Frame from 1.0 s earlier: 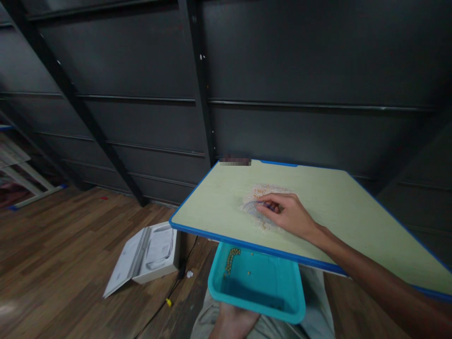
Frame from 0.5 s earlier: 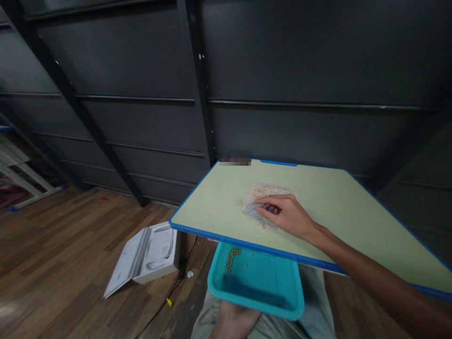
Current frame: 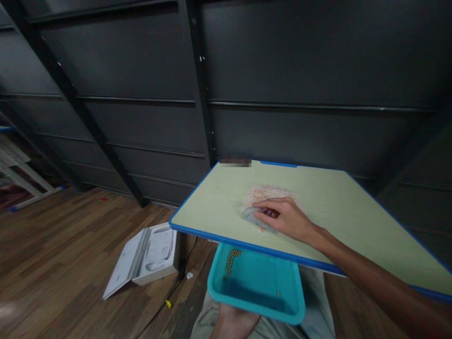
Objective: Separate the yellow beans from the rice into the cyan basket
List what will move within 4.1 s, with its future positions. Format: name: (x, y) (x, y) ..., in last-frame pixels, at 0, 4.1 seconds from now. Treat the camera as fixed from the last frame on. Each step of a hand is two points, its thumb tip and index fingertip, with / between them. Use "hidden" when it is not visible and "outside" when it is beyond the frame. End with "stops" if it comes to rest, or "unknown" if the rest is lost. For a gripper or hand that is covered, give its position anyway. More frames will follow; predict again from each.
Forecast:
clear plastic protractor: (254, 217) (262, 193)
right hand: (258, 215)/(251, 208) (270, 194)/(269, 191)

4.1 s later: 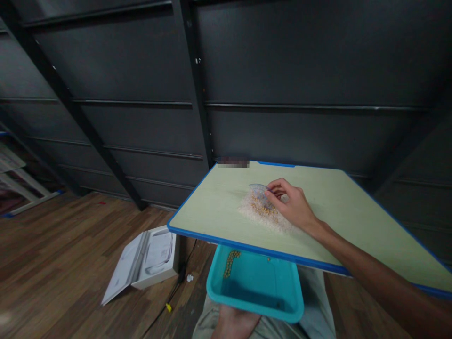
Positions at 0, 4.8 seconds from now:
clear plastic protractor: (260, 194) (250, 221)
left hand: (237, 279)/(246, 263) (238, 270)/(251, 259)
right hand: (268, 194)/(267, 191) (255, 219)/(246, 212)

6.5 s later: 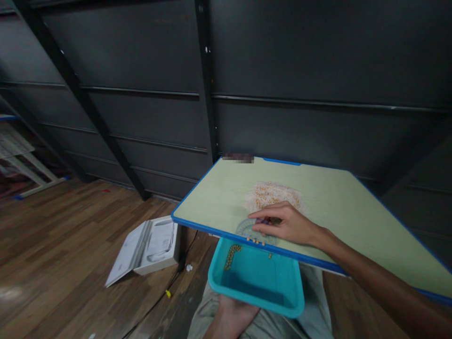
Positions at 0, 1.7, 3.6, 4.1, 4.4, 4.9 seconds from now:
clear plastic protractor: (250, 229) (255, 209) (251, 224) stops
right hand: (257, 230)/(248, 220) (262, 207)/(255, 201) (257, 223)/(248, 213) stops

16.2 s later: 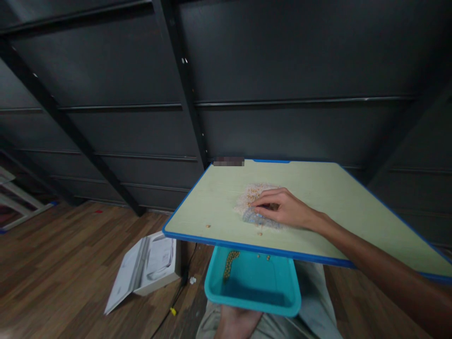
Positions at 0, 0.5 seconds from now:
left hand: (232, 268)/(251, 257) (240, 272)/(249, 259)

